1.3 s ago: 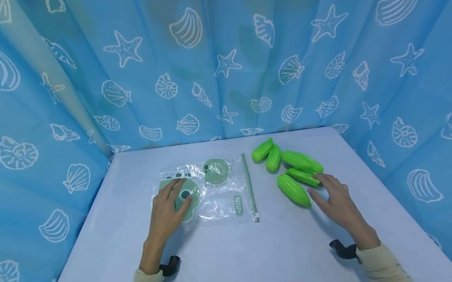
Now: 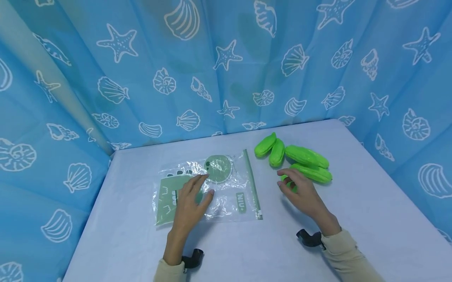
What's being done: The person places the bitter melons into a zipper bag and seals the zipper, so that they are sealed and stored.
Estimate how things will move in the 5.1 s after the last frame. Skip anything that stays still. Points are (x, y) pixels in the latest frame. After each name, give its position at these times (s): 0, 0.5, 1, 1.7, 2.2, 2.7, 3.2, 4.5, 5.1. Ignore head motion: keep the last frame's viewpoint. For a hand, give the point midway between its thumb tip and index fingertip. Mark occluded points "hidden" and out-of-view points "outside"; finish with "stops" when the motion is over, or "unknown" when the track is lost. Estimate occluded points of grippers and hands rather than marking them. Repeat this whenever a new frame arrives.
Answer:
left hand: (215, 181) (226, 181) (234, 180) (244, 180) (247, 180) (259, 180) (260, 178) (247, 179) (237, 178)
right hand: (279, 177) (270, 179) (264, 176) (259, 177) (256, 178) (257, 179) (258, 178) (255, 181) (255, 181)

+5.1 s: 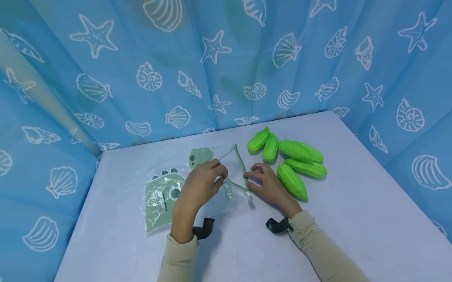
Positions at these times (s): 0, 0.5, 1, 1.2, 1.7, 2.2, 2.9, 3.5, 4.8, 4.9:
green bitter melon: (295, 150) (295, 150) (295, 150) (295, 150) (296, 149) (297, 148) (290, 146) (270, 152) (256, 157) (255, 157)
right hand: (248, 178) (247, 179) (260, 157) (279, 146) (297, 145) (300, 148) (293, 147) (277, 151) (261, 156) (260, 157)

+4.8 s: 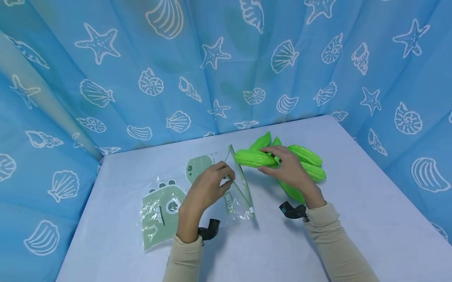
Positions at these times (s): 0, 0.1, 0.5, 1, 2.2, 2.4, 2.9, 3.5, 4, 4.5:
green bitter melon: (256, 159) (254, 160) (250, 162) (246, 166) (230, 172) (232, 171) (235, 180) stops
right hand: (261, 158) (259, 159) (256, 161) (251, 164) (237, 171) (238, 171) (251, 163) (279, 161) (285, 167) (283, 169)

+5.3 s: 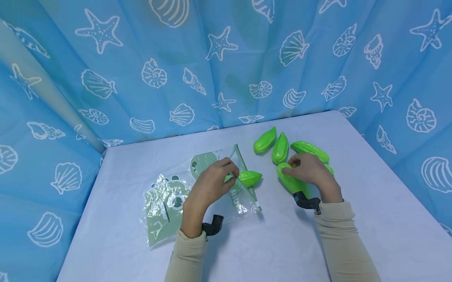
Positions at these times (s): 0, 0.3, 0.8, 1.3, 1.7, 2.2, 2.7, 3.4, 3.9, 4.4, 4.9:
green bitter melon: (292, 180) (285, 173) (275, 159) (265, 163) (256, 168) (251, 168) (247, 170) (244, 170) (239, 170) (233, 174) (231, 177)
right hand: (286, 167) (285, 158) (285, 150) (276, 153) (266, 157) (262, 158) (256, 161) (251, 163) (247, 164) (243, 169) (240, 174)

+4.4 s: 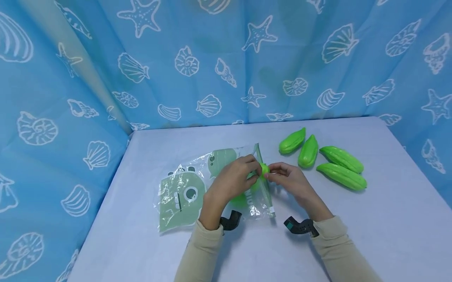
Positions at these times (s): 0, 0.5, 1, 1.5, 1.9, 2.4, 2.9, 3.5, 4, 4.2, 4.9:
green bitter melon: (342, 176) (342, 176) (342, 176) (342, 176) (342, 176) (342, 176) (342, 176) (345, 185) (345, 182) (346, 179) (347, 173)
right hand: (268, 170) (264, 174) (263, 175) (263, 175) (276, 167) (313, 156) (333, 157) (345, 167) (348, 174) (349, 175) (348, 171)

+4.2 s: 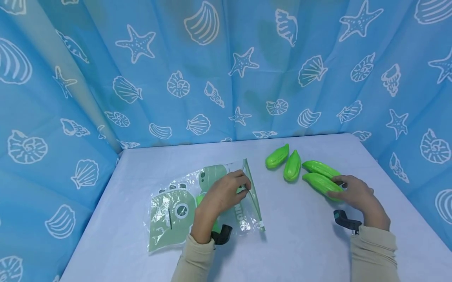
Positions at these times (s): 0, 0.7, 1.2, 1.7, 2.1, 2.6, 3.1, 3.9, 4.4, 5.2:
green bitter melon: (324, 186) (325, 179) (306, 176) (286, 179) (277, 182) (271, 185) (264, 190) (262, 192) (260, 194) (257, 194)
right hand: (330, 184) (328, 181) (308, 177) (292, 180) (284, 181) (275, 185) (267, 190) (262, 192) (256, 194) (250, 193)

